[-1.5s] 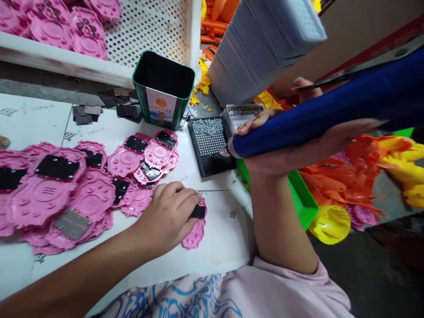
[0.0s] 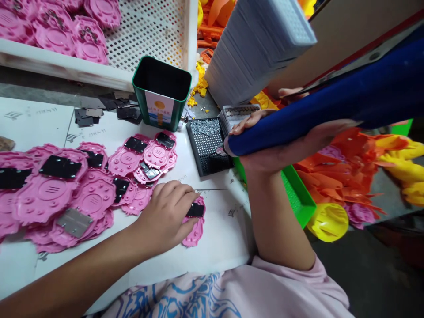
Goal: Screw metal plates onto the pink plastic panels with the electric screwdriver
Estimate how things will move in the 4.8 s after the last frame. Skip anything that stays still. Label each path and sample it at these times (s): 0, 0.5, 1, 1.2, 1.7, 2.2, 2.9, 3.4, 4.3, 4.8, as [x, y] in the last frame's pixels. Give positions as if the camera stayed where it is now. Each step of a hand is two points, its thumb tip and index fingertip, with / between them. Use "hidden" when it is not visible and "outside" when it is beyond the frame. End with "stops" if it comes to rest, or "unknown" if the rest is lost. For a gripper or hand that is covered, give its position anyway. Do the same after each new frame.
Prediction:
blue electric screwdriver: [328, 108] [374, 97] [387, 86] [389, 83] [408, 75] [415, 75] outside outside outside outside
left hand: [193, 212]/[198, 199] [194, 213]/[197, 197] [195, 214]/[198, 197] [194, 213]/[198, 197] [194, 214]/[197, 197] [193, 212]/[197, 198] [194, 212]/[197, 198] [193, 212]/[197, 197] [203, 151]/[214, 151] [205, 148]/[215, 144]
right hand: [357, 112]/[275, 106] [406, 103]/[297, 92] [362, 121]/[275, 115] [361, 121]/[269, 113] [368, 114]/[277, 110] [367, 114]/[274, 108] [380, 113]/[275, 112] [383, 113]/[279, 104] unknown

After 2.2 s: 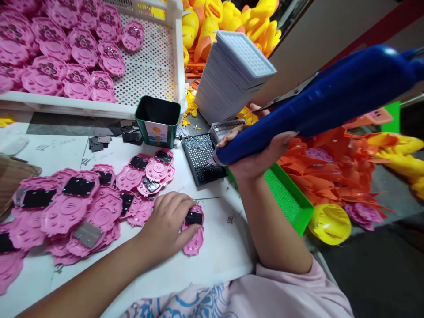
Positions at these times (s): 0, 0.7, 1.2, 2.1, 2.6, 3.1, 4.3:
blue electric screwdriver: [318, 106] [322, 104] [324, 105] [399, 159] outside outside [399, 231]
left hand: [193, 220]/[196, 207] [194, 220]/[196, 207] [193, 220]/[196, 206] [197, 164]/[206, 163] [200, 161]/[210, 157] [199, 162]/[209, 164] [214, 233]/[220, 222]
right hand: [296, 131]/[244, 127] [300, 131]/[246, 131] [303, 131]/[247, 124] outside/[332, 133] outside/[329, 163] outside/[326, 159] outside/[420, 174]

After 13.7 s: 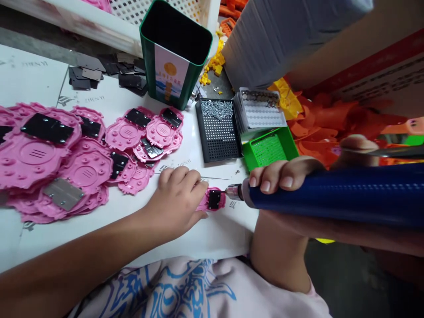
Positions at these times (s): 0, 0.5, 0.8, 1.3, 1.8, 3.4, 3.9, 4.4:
blue electric screwdriver: hidden [330, 194] [323, 203] [342, 201] outside hidden hidden [334, 174]
pink panel with black plate: [207, 200] [208, 200] [209, 199] [208, 198] [203, 194] [149, 138] stops
left hand: [204, 213]/[203, 188] [205, 213]/[203, 188] [205, 213]/[204, 188] [204, 212]/[203, 186] [206, 212]/[191, 181] outside outside outside

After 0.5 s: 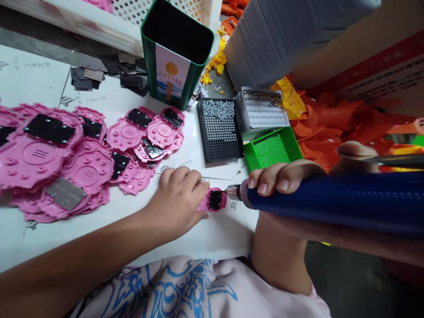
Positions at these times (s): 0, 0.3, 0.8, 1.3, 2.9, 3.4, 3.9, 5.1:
blue electric screwdriver: [335, 196] [327, 204] [347, 203] outside hidden hidden [338, 174] outside
pink panel with black plate: [209, 200] [210, 199] [209, 198] [204, 194] [149, 137] stops
pink plastic panel: hidden hidden hidden hidden outside outside outside [190, 202]
left hand: [206, 213]/[204, 188] [206, 213]/[204, 188] [205, 212]/[203, 186] [207, 212]/[192, 181] outside outside outside [181, 226]/[197, 188]
right hand: [357, 185]/[287, 192] [348, 187]/[285, 199] [388, 205]/[306, 200] unknown

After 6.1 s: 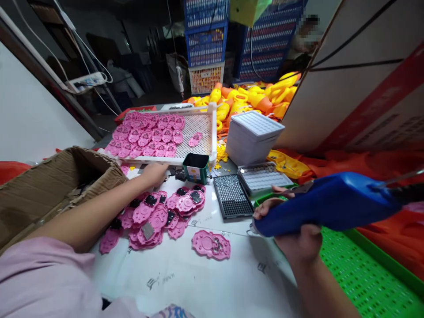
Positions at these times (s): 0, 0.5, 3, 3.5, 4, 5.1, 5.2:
blue electric screwdriver: [325, 206] [334, 204] hidden hidden hidden [275, 161] [273, 160]
pink plastic panel: [211, 245] [211, 245] [221, 245] stops
left hand: [170, 176]/[168, 170] [184, 193]/[191, 194] [218, 246]/[225, 246] stops
right hand: [316, 228]/[276, 202] [320, 229]/[280, 193] unknown

